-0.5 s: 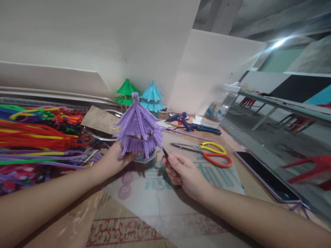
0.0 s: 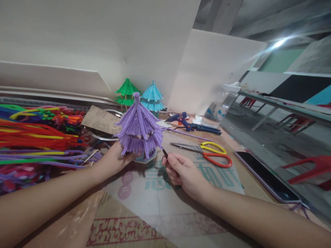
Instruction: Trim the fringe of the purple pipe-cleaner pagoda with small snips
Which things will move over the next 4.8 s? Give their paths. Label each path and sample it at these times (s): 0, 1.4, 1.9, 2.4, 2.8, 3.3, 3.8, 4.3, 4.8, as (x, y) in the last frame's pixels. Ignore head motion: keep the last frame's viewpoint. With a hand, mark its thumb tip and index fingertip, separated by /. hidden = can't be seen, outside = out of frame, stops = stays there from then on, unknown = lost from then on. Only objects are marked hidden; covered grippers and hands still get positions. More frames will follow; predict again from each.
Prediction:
small black snips: (166, 154) (164, 159) (164, 161) (163, 160) (164, 160) (164, 159) (162, 161) (165, 157) (165, 157)
left hand: (141, 150)/(138, 144) (145, 152)/(146, 142) (143, 152)/(141, 150) (143, 151)/(140, 149) (143, 152)/(141, 146) (144, 151)/(142, 146) (143, 150)/(140, 148) stops
right hand: (167, 155)/(163, 165) (165, 159)/(161, 169) (165, 159)/(161, 171) (163, 159)/(163, 171) (164, 159)/(162, 170) (163, 158)/(162, 169) (161, 160)/(161, 171) (165, 157)/(162, 167) (166, 156)/(163, 166)

